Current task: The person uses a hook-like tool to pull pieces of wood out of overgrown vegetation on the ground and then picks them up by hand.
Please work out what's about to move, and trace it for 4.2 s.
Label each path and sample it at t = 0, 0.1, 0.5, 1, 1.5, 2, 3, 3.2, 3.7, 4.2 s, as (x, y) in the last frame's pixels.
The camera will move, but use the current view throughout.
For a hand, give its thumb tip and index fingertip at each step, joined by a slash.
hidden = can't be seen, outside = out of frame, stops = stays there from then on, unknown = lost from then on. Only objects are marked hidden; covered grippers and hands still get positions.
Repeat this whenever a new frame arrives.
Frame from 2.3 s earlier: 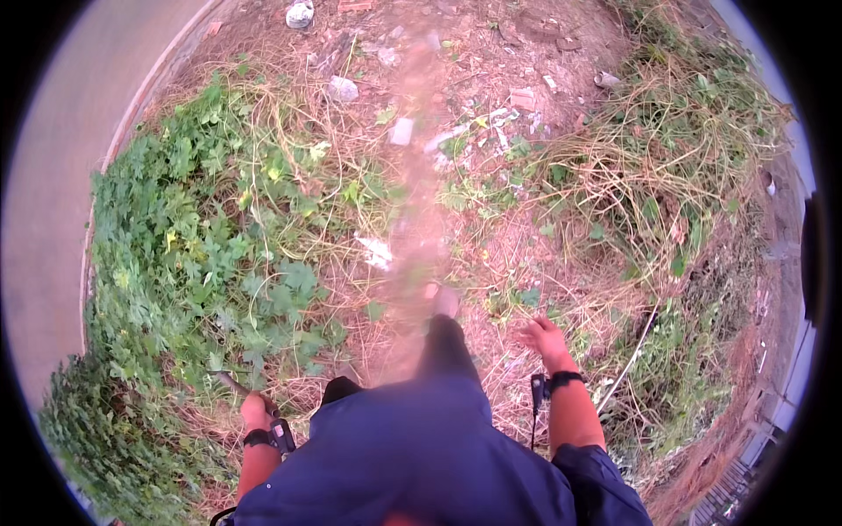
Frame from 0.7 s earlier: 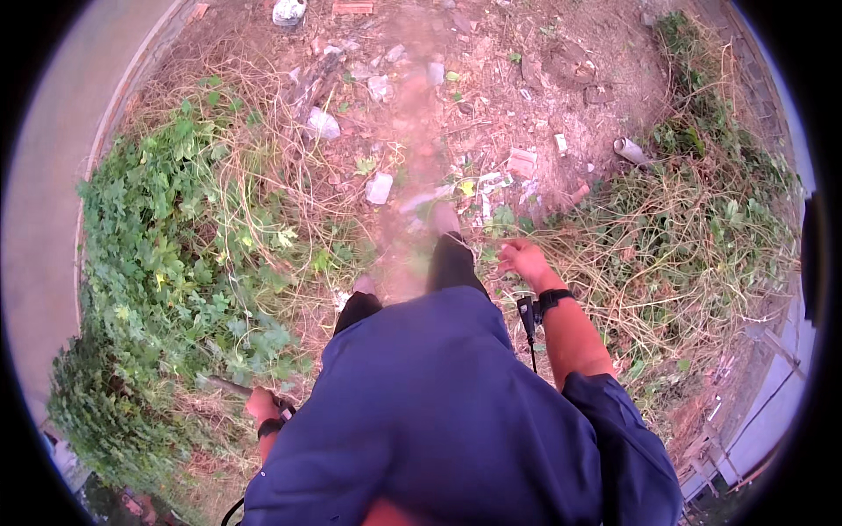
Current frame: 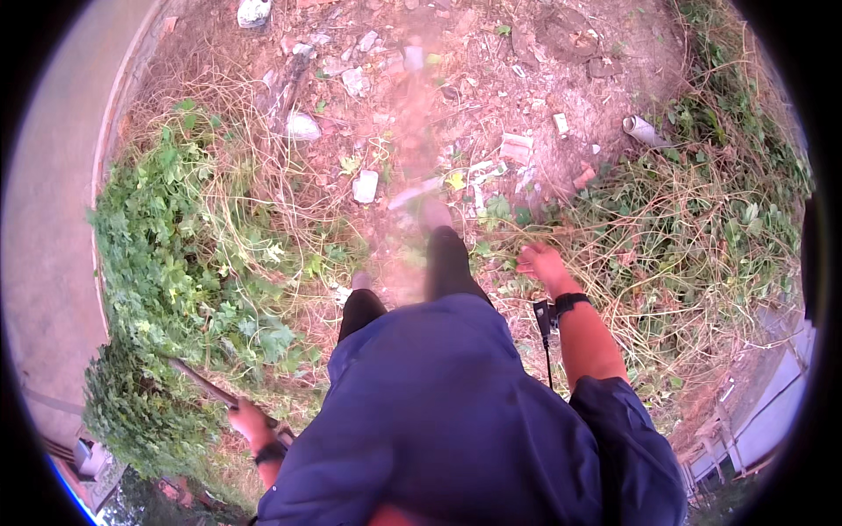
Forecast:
long-handled hooked sickle: (200, 381) (207, 349) (378, 164) (434, 98) (437, 128) (432, 112) (362, 191) (319, 219) (224, 306) (222, 311)
left hand: (241, 399)/(244, 405) (258, 396)/(243, 393) (354, 231)/(348, 243) (431, 134)/(434, 146) (444, 165)/(449, 178) (434, 151)/(438, 164) (379, 254)/(383, 265) (349, 281)/(358, 283) (283, 357)/(283, 351) (360, 383)/(369, 384)
right hand: (524, 251)/(523, 251) (517, 243)/(518, 242) (528, 253)/(526, 253) (514, 332)/(510, 335) (512, 322)/(507, 325) (512, 318)/(509, 320) (477, 237)/(479, 238) (384, 258)/(388, 253) (281, 342)/(288, 340) (243, 298)/(245, 287)

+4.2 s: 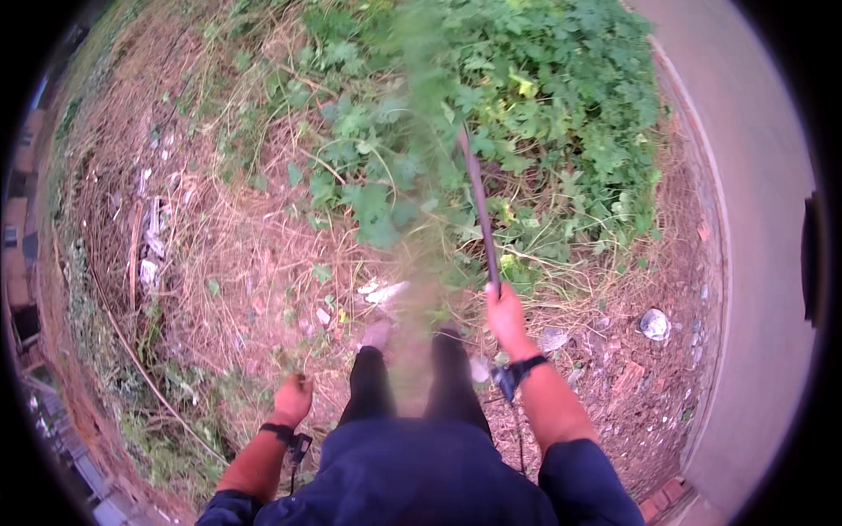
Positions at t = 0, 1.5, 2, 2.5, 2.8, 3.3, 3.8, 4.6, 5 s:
long-handled hooked sickle: (480, 204) (584, 278) (483, 86) (495, 148) (574, 210) (546, 204) (521, 88) (421, 116) (570, 227)
left hand: (312, 383)/(304, 382) (341, 369)/(339, 369) (334, 418)/(336, 420) (337, 424)/(339, 428) (336, 376)/(334, 378) (345, 362)/(345, 365) (332, 381)/(333, 382) (345, 442)/(347, 444) (351, 387)/(349, 389)
right hand: (489, 288)/(496, 292) (585, 359)/(586, 366) (501, 147)/(513, 155) (528, 205)/(538, 209) (598, 306)/(604, 310) (575, 297)/(582, 304) (539, 181)/(544, 193) (444, 155)/(458, 160) (616, 301)/(624, 300)

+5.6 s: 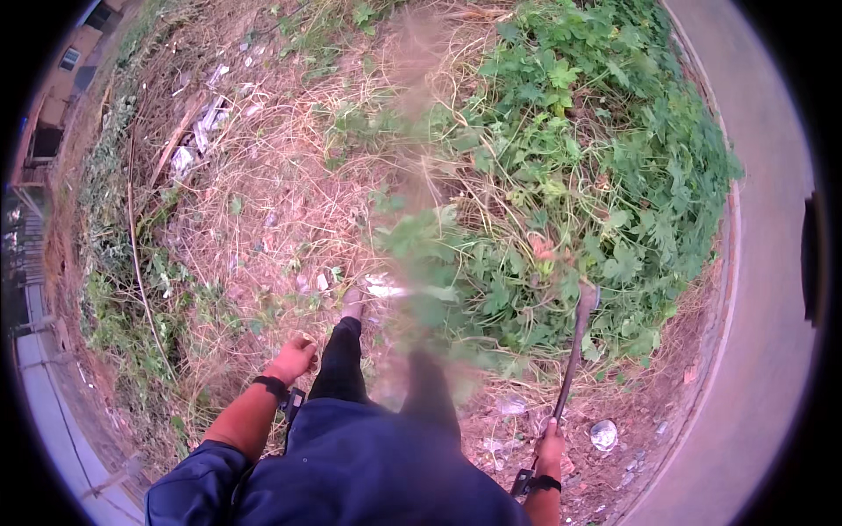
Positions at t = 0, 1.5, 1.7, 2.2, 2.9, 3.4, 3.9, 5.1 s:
long-handled hooked sickle: (576, 345) (623, 346) (574, 334) (548, 313) (552, 345) (606, 227) (436, 107) (369, 68)
left hand: (316, 345)/(317, 347) (299, 338)/(301, 339) (295, 340)/(297, 342) (235, 301)/(242, 301) (196, 302)/(202, 302) (194, 280)/(201, 281) (191, 172)/(195, 179) (220, 139)/(221, 147)
right hand: (555, 419)/(546, 433) (582, 440)/(587, 443) (543, 413)/(545, 421) (513, 373)/(507, 390) (525, 343)/(508, 356) (531, 269)/(517, 282) (414, 164)/(414, 182) (363, 88)/(363, 97)

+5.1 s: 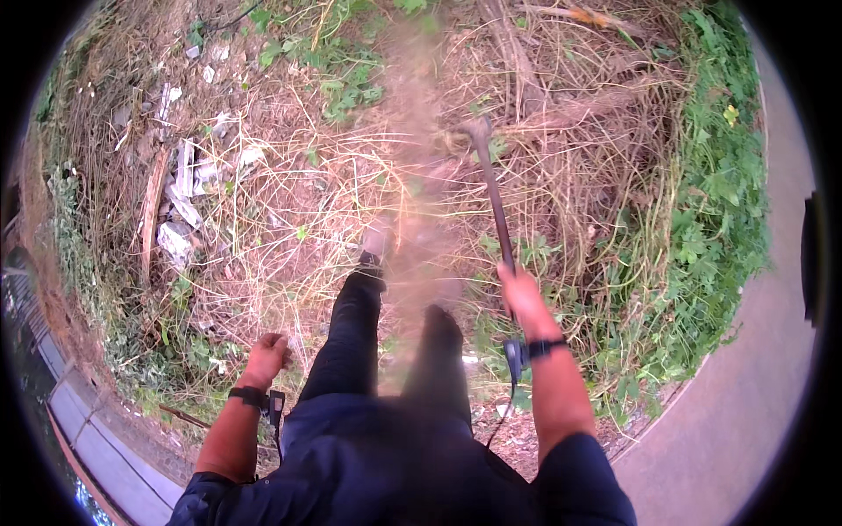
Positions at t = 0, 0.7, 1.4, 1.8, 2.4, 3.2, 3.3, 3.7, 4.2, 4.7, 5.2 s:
long-handled hooked sickle: (496, 197) (634, 357) (557, 324) (523, 320) (523, 210) (609, 319) (599, 309) (597, 289) (596, 294) (589, 287) (587, 303)
short straight log: (507, 131) (507, 131) (507, 131) (507, 131) (507, 131) (507, 131) (507, 131) (507, 131) (486, 152) (532, 158) (428, 251)
left hand: (284, 337)/(286, 338) (340, 252)/(334, 251) (325, 269)/(323, 268) (295, 249)/(296, 250) (282, 270)/(283, 271) (365, 216)/(355, 209) (380, 204)/(370, 193) (437, 180)/(432, 163) (467, 177)/(456, 147) (497, 200)/(488, 178) (367, 318)/(339, 285)
right hand: (505, 266)/(504, 280) (581, 418)/(572, 426) (522, 401)/(519, 412) (493, 418)/(494, 424) (532, 282)/(543, 287) (568, 385)/(562, 392) (568, 371)/(565, 380) (576, 347)/(577, 356) (571, 352)/(571, 357) (565, 340)/(563, 348) (547, 361)/(539, 366)

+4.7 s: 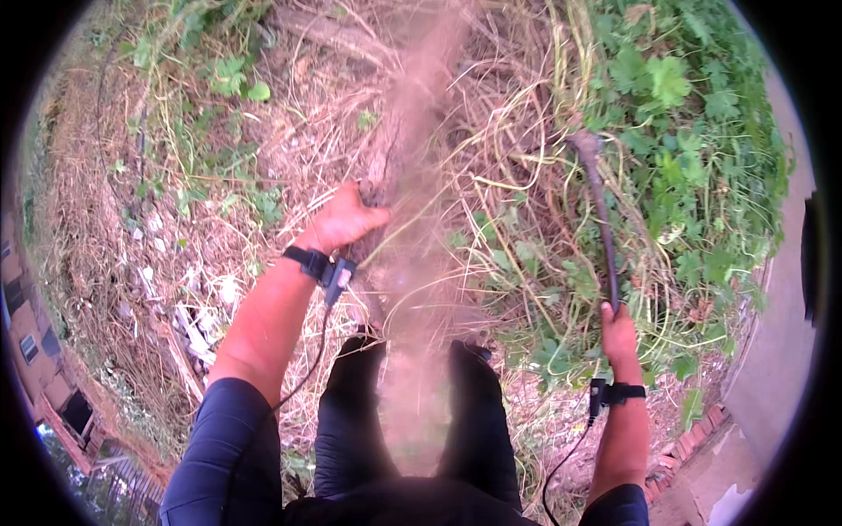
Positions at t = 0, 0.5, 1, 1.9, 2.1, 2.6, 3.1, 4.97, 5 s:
long-handled hooked sickle: (604, 221) (605, 248) (611, 238) (618, 197) (591, 177) (726, 229) (670, 167) (645, 133) (642, 134)
short straight log: (395, 138) (299, 389) (78, 436) (132, 275) stops
large forked log: (446, 8) (446, 8) (446, 8) (446, 8) (446, 8) (446, 8) (446, 8) outside outside
left hand: (388, 215)/(375, 195) (321, 418)/(293, 393) (136, 517)/(144, 515) (188, 425)/(184, 415) (178, 409)/(169, 397) (166, 375)/(147, 350) (239, 86)/(227, 74) (432, 27)/(413, 54) (428, 26)/(414, 53)
right hand: (608, 305)/(613, 313) (594, 348)/(591, 355) (600, 319)/(593, 344) (605, 320)/(596, 343) (596, 294)/(590, 309) (691, 260)/(679, 276) (670, 244)/(663, 250) (662, 169)/(663, 176) (660, 172)/(662, 178)

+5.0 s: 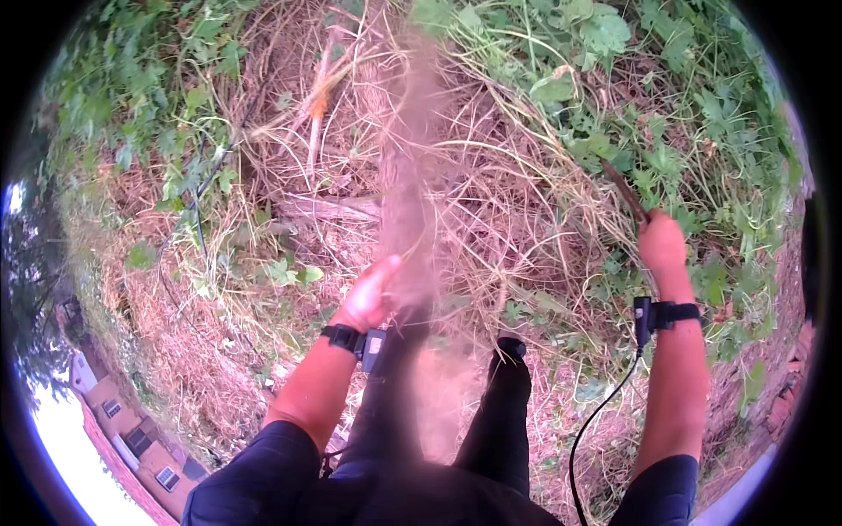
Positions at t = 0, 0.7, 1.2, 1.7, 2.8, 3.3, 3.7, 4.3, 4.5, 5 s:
long-handled hooked sickle: (621, 188) (669, 321) (654, 385) (592, 404) (505, 398) (560, 344) (580, 341) (578, 331) (553, 313) (533, 326)
large forked log: (401, 164) (475, 282) (368, 462) (346, 458) (406, 422) (350, 410) (356, 432) (317, 486) (297, 487) outside
left hand: (401, 254)/(406, 256) (448, 378)/(457, 355) (369, 480)/(389, 458) (370, 477)/(376, 439) (459, 466)/(468, 444) (358, 451)/(361, 422) (387, 466)/(382, 420) outside/(321, 493) outside/(297, 516) outside
right hand: (647, 225)/(652, 224) (685, 397)/(681, 386) (665, 457)/(664, 444) (618, 489)/(621, 470) (490, 449)/(512, 421) (576, 407)/(590, 386) (602, 395)/(615, 373) (595, 390)/(606, 370) (575, 373)/(588, 353) (542, 346)/(548, 354)

